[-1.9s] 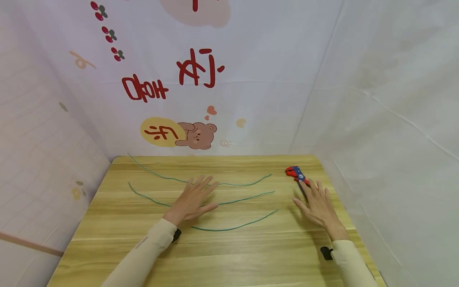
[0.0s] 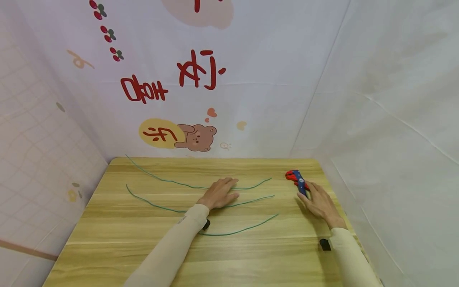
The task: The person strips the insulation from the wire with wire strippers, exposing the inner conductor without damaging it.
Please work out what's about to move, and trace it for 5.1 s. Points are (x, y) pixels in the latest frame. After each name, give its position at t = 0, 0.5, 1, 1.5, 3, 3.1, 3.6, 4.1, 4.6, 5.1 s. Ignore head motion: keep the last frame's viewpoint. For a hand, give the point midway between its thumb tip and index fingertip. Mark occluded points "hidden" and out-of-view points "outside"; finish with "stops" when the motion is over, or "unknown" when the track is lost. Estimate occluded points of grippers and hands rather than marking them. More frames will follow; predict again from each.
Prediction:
red and blue wire stripper: (301, 183) (301, 183) (300, 184) (300, 186) (299, 180) (299, 180) (293, 181) (290, 184) (286, 186) (285, 188)
long green wire: (196, 187) (196, 187) (197, 188) (198, 188) (199, 184) (198, 183) (192, 184) (183, 189) (174, 190) (172, 188)
left hand: (238, 188) (238, 191) (237, 194) (237, 193) (236, 182) (234, 182) (227, 186) (219, 190) (210, 192) (208, 192)
right hand: (303, 188) (304, 190) (303, 190) (303, 191) (293, 187) (292, 186) (284, 192) (280, 195) (274, 195) (274, 201)

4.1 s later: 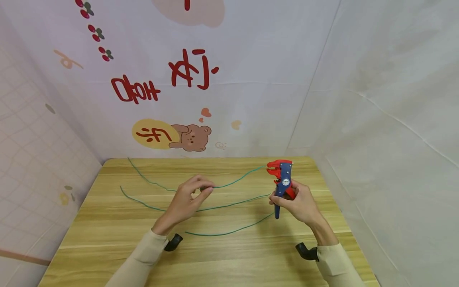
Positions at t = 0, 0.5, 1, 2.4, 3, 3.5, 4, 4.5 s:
red and blue wire stripper: (284, 184) (281, 187) (278, 188) (272, 194) stops
long green wire: (176, 191) (166, 192) (164, 190) (160, 190) stops
left hand: (213, 191) (203, 193) (201, 194) (198, 195) stops
right hand: (274, 195) (269, 196) (268, 201) (265, 205) (262, 205) stops

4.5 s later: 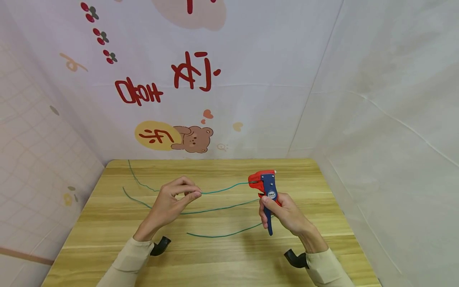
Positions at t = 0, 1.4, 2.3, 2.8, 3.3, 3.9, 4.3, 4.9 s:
right hand: (263, 208) (265, 204) (265, 204) (269, 202) stops

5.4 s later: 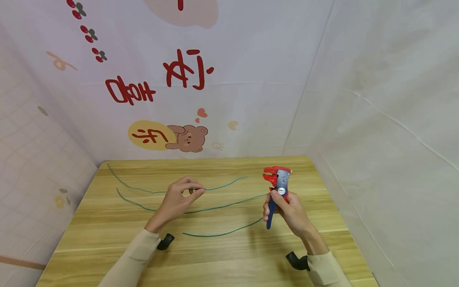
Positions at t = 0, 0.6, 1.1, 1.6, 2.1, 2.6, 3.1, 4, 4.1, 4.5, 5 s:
red and blue wire stripper: (280, 193) (284, 194) (287, 195) (289, 195) stops
long green wire: (164, 191) (173, 188) (176, 187) (177, 187) (179, 186) (181, 185) (181, 185) (180, 188) stops
left hand: (203, 193) (213, 190) (216, 186) (218, 185) (220, 184) (221, 183) stops
right hand: (270, 200) (275, 201) (278, 202) (280, 202) stops

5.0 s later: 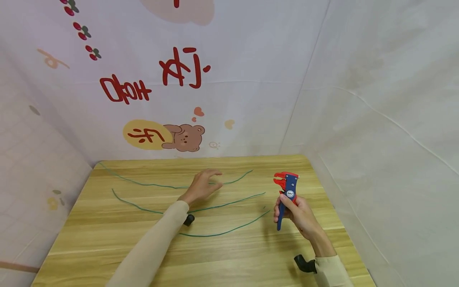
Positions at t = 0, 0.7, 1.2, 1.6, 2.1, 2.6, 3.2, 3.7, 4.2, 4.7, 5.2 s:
medium-length green wire: (186, 213) (186, 213) (186, 213) (186, 213) (186, 213) (186, 213) (187, 212) (183, 208) (180, 204) (173, 205) (169, 206)
left hand: (222, 180) (223, 190) (221, 201) (218, 206) (217, 209) (216, 209) (216, 208) (213, 204) (210, 204) (201, 204) (196, 205)
right hand: (280, 203) (283, 202) (284, 202) (284, 202) (284, 203) (283, 204) (284, 204) (284, 204) (283, 205) (278, 206) (273, 210)

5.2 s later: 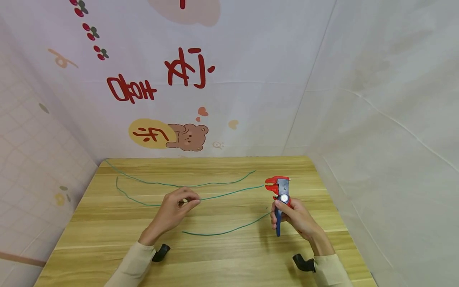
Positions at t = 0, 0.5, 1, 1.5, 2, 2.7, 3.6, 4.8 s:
red and blue wire stripper: (283, 200) (279, 203) (277, 203) (276, 203) (275, 204) (277, 202) (274, 200) (272, 202)
right hand: (275, 210) (273, 213) (271, 213) (270, 213) (269, 213) (270, 212) (268, 210) (265, 212)

